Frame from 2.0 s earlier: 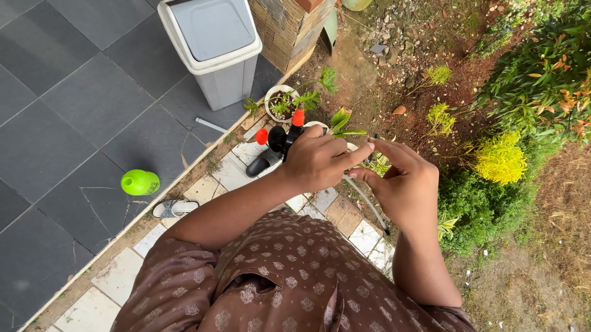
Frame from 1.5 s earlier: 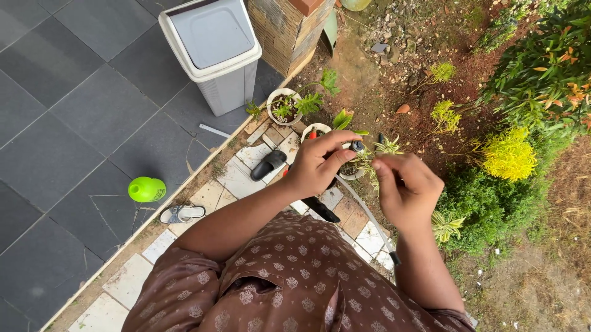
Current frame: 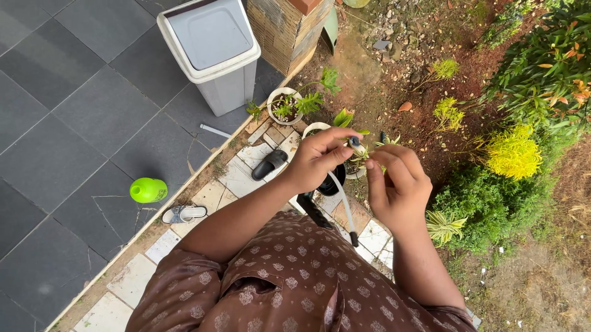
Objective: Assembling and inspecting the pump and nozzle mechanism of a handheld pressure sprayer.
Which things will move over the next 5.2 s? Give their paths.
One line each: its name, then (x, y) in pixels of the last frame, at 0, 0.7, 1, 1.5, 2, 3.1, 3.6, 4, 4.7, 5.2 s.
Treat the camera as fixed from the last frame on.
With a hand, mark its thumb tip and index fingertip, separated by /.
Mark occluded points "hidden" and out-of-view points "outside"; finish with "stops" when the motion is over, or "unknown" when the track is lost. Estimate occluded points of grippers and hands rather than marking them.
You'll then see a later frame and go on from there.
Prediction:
black sprayer pump head with orange nozzle and clear dip tube: (327, 181) (327, 183) (334, 191) (327, 173) (293, 129) (291, 157) (294, 160) (310, 174) (313, 175) (287, 152)
left hand: (350, 153)/(359, 136) (343, 147)/(344, 151) (354, 168)/(359, 165) (345, 144)/(344, 144) (342, 139)/(354, 128) (351, 165)/(350, 168) (356, 165)/(347, 176) (342, 143)/(343, 146) (339, 146)/(344, 144) (353, 169)/(340, 169)
right hand: (371, 160)/(373, 156) (371, 157)/(373, 156) (374, 192)/(381, 200) (385, 182)/(377, 166) (391, 177)/(378, 137) (352, 172)/(364, 154) (356, 174)/(364, 158) (375, 208)/(375, 205) (362, 161)/(364, 155) (376, 171)/(360, 165)

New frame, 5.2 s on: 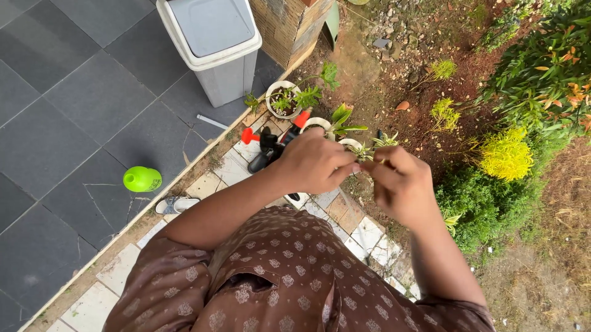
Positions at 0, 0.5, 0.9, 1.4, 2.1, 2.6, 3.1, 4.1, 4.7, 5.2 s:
black sprayer pump head with orange nozzle and clear dip tube: (290, 148) (291, 149) (290, 151) (299, 171) (288, 155) (295, 170) (300, 168) (296, 165) (314, 176) (296, 164)
left hand: (356, 167)/(342, 167) (361, 178)/(347, 176) (351, 161)/(348, 162) (351, 148)/(350, 144) (348, 163)/(348, 162) (351, 161)/(350, 159) (355, 167)/(346, 169) (359, 171)/(353, 168) (350, 139)/(354, 149) (359, 173)/(355, 173)
right hand: (379, 171)/(364, 165) (369, 166)/(369, 164) (374, 156)/(376, 156) (360, 164)/(366, 165) (378, 135)/(376, 138) (368, 153)/(366, 155) (370, 153)/(370, 155) (367, 165)/(366, 164) (373, 169)/(370, 165) (366, 171)/(367, 173)

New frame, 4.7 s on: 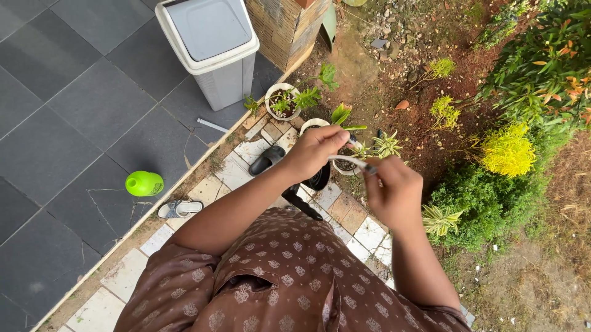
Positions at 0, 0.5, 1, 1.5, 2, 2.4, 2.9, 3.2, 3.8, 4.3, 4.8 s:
black sprayer pump head with orange nozzle and clear dip tube: (312, 177) (293, 166) (312, 181) (306, 182) (292, 170) (287, 164) (302, 174) (315, 187) (292, 176) (296, 169) (301, 178)
left hand: (347, 140)/(351, 150) (356, 173)/(353, 173) (343, 144)/(349, 158) (357, 150)/(356, 151) (362, 162)/(357, 162) (354, 173)/(346, 173) (355, 172)/(344, 176) (346, 159)/(342, 176) (353, 174)/(347, 185) (359, 170)/(342, 174) (356, 151)/(344, 152)
right hand: (370, 170)/(367, 165) (363, 172)/(365, 174) (364, 178)/(376, 183) (357, 191)/(355, 187) (366, 186)/(364, 185) (371, 161)/(365, 166) (374, 159)/(372, 163) (368, 164)/(370, 161) (369, 170)/(362, 150) (374, 169)/(376, 152) (364, 173)/(369, 168)

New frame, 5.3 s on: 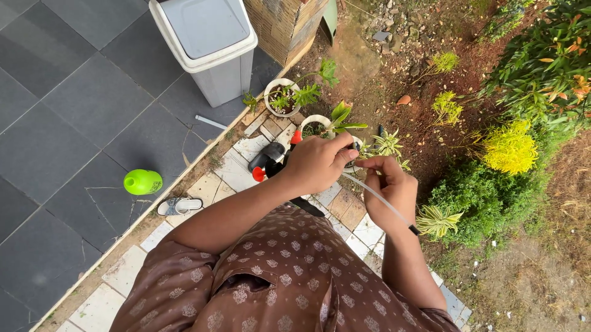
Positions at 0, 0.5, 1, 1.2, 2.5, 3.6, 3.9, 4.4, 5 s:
black sprayer pump head with orange nozzle and clear dip tube: (299, 173) (287, 155) (287, 155) (289, 157) (293, 160) (303, 177) (305, 174) (306, 168) (317, 178)
left hand: (356, 153)/(349, 148) (356, 183)/(359, 162) (356, 181)/(347, 167) (357, 169)/(342, 162) (356, 180)/(337, 183) (354, 150)/(357, 143) (356, 146)/(356, 143) (356, 152)/(358, 142) (363, 146)/(363, 139)
right hand: (371, 170)/(366, 165) (382, 188)/(377, 154) (384, 179)/(376, 152) (402, 183)/(381, 141) (374, 161)/(374, 159) (375, 178)/(380, 176) (378, 161)/(381, 159) (368, 157)/(371, 152) (378, 170)/(376, 172)

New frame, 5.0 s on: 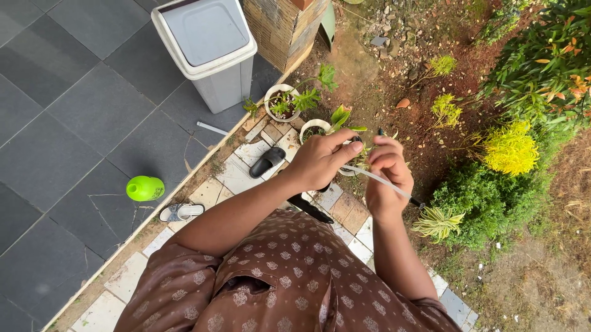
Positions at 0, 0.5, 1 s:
left hand: (358, 146)/(358, 139) (356, 148)/(359, 137) (344, 137)/(351, 140)
right hand: (373, 170)/(371, 172) (386, 165)/(369, 138) (360, 172)/(355, 169)

